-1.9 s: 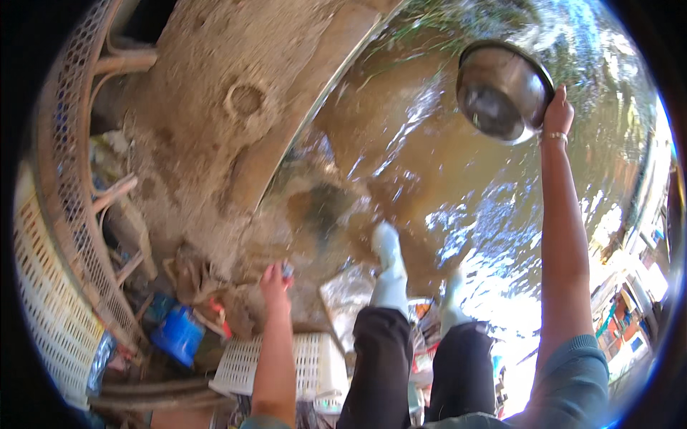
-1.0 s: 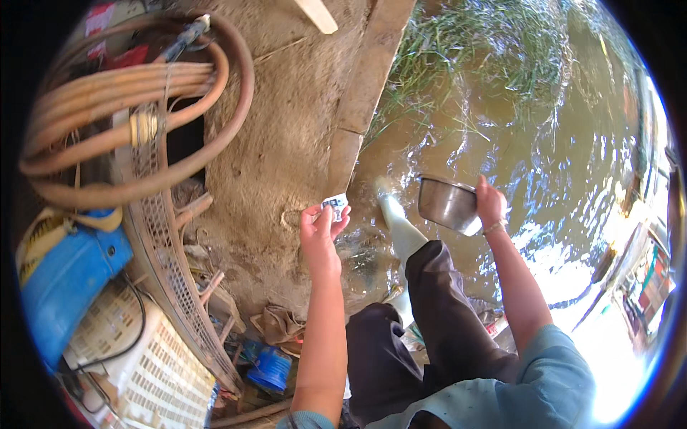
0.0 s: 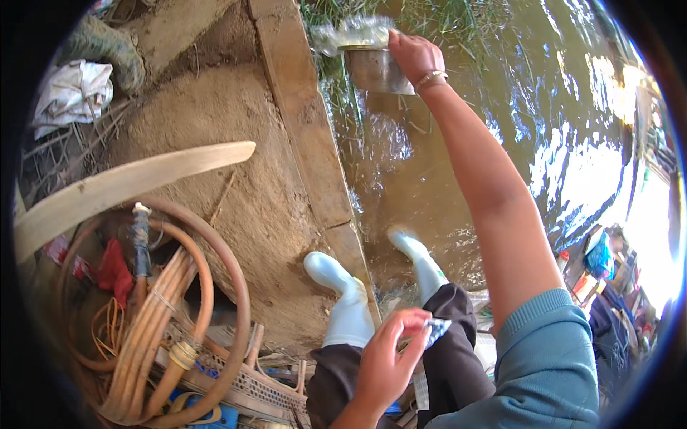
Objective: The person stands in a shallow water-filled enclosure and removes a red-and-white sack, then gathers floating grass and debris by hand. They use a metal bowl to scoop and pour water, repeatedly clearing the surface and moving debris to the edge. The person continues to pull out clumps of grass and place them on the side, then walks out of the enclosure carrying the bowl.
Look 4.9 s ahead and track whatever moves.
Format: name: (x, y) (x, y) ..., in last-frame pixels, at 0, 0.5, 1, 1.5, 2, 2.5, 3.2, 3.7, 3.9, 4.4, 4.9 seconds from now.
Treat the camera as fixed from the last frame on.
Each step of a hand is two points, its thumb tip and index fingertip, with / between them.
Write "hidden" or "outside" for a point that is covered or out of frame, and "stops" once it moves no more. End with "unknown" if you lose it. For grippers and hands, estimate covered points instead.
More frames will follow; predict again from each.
stainless steel bowl: (379, 66) (477, 225) (431, 24) (508, 196) (490, 118) outside (513, 169) outside outside (473, 101) outside
small blue-and-white wrapper: (435, 330) (402, 231) (410, 143) (442, 5) outside hidden hidden hidden hidden hidden hidden
left hand: (427, 331)/(421, 325) (392, 229)/(389, 230) (389, 161)/(387, 163) outside outside/(433, 4) outside (481, 15)/(472, 19) outside outside outside outside
right hand: (389, 42)/(398, 50) (463, 194)/(473, 204) outside/(435, 7) (500, 164)/(507, 181) (476, 93)/(482, 109) outside (507, 141)/(508, 154) outside outside (448, 79)/(461, 92) outside

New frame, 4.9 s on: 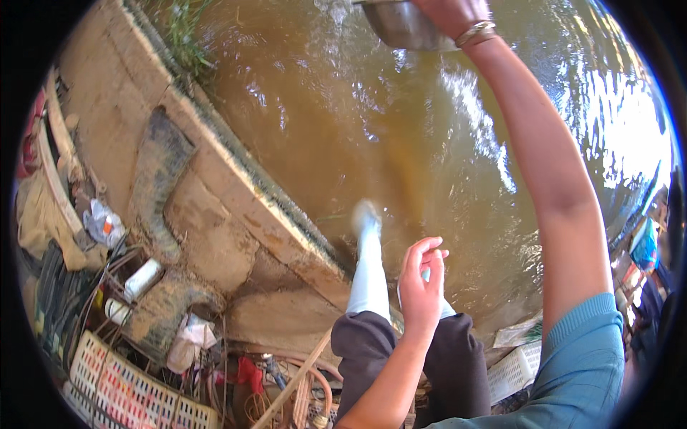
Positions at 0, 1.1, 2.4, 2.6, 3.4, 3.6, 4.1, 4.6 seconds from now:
stainless steel bowl: (410, 21) (297, 69) outside (501, 167) (580, 20) (576, 54) (464, 277) (546, 15)
left hand: (438, 255)/(437, 243) (378, 259)/(381, 249) (419, 226)/(422, 217) (427, 230)/(429, 221) (441, 207)/(443, 197) (436, 209)/(437, 200) (437, 240)/(439, 230) (440, 227)/(441, 217)
right hand: (424, 11)/(430, 8) (275, 46)/(305, 49) outside (503, 147)/(509, 151) (580, 5)/(588, 20) (586, 40)/(589, 47) (451, 256)/(460, 266) (559, 12)/(563, 19)

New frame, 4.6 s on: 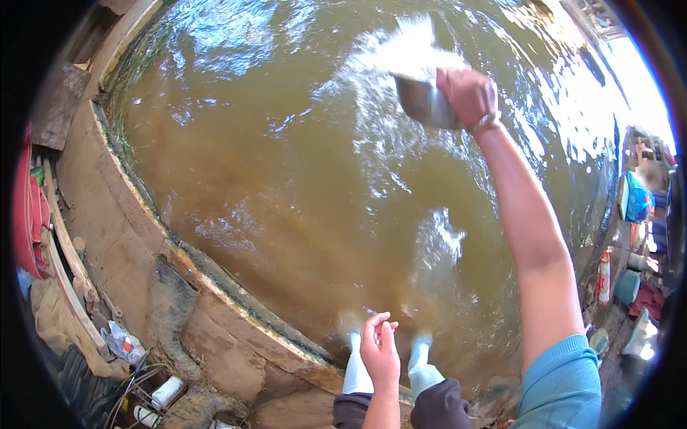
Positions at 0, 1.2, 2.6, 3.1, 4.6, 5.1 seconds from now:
stainless steel bowl: (429, 100) (199, 216) (288, 283) (332, 282) (234, 112) (420, 327)
left hand: (387, 324)/(387, 316) (343, 338)/(342, 330) (299, 360)/(295, 354) (294, 356)/(290, 351) (307, 341)/(305, 336) (337, 358)/(336, 354)
right hand: (439, 88)/(445, 91) (185, 208)/(206, 201) (274, 269)/(291, 264) (306, 260)/(327, 259) (229, 78)/(235, 76) (412, 303)/(426, 305)

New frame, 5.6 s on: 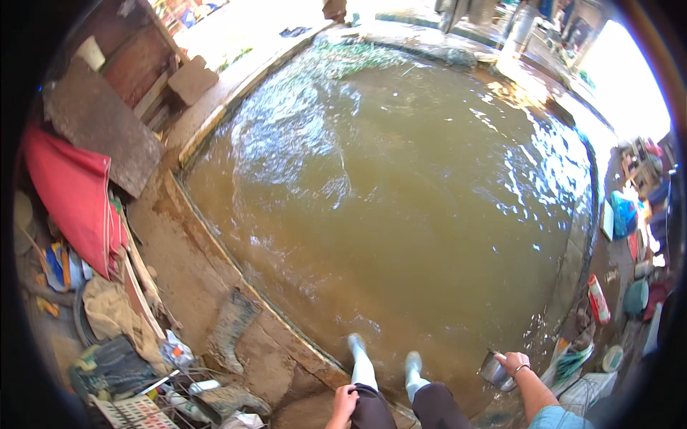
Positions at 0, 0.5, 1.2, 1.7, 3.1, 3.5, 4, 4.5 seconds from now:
stainless steel bowl: (498, 371) (497, 423) outside (518, 368) (209, 128) (164, 109) (174, 87) (216, 53)
left hand: (352, 392)/(351, 388) (333, 386)/(334, 382) (393, 359)/(393, 355) (294, 418)/(296, 417) (151, 246)/(155, 252) (151, 122)/(159, 125) (165, 96)/(165, 97) (203, 59)/(205, 60)
right hand: (494, 359)/(504, 363) (492, 425)/(498, 421) outside (502, 396)/(503, 385) (206, 143)/(207, 143) (158, 116)/(159, 117) (193, 78)/(199, 76) (219, 51)/(223, 59)

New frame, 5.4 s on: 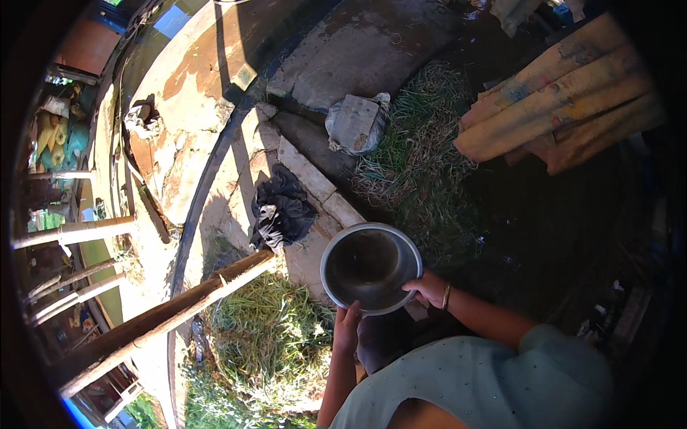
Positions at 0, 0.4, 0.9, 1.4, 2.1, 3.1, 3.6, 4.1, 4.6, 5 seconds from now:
stainless steel bowl: (371, 268) (344, 157) (290, 36) outside (398, 14) (422, 31) stops
clump of wet green grass: (424, 145) (424, 145) (424, 145) (424, 145) (424, 145) (432, 152) (451, 134) (426, 175) (432, 169) (424, 201)
left hand: (355, 303)/(353, 292) (260, 181)/(261, 174) (263, 56)/(269, 58) (309, 9)/(312, 8) (376, 14)/(377, 15) (407, 28)/(408, 32) (405, 30)/(405, 35) (407, 29)/(405, 34) (419, 43)/(418, 47) (422, 42)/(421, 45)
right hand: (405, 286)/(399, 278) (371, 183)/(369, 174) (311, 60)/(319, 59) (422, 44)/(434, 41) (467, 66)/(475, 66) (388, 142)/(393, 152) (437, 91)/(446, 90) (392, 170)/(393, 178) (394, 101)/(397, 101) (353, 172)/(352, 178)

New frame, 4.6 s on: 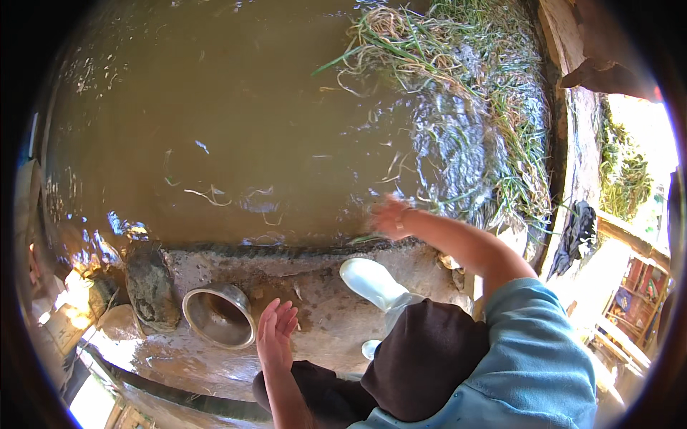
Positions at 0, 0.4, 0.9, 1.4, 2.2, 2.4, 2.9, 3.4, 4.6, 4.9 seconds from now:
left hand: (270, 314)/(276, 302) (259, 309)/(260, 298) (290, 317)/(287, 307) (261, 330)/(258, 318) outside/(355, 425) outside/(399, 420) (466, 382)/(450, 358) (604, 247)/(589, 236) (561, 16)/(541, 5) outside
right hand: (392, 229)/(379, 222) (531, 200)/(534, 195) (237, 220)/(232, 218) (475, 201)/(471, 187) (509, 396)/(505, 394) (518, 397)/(514, 395) (539, 397)/(538, 393) (591, 339)/(587, 340) (591, 13)/(586, 9) outside

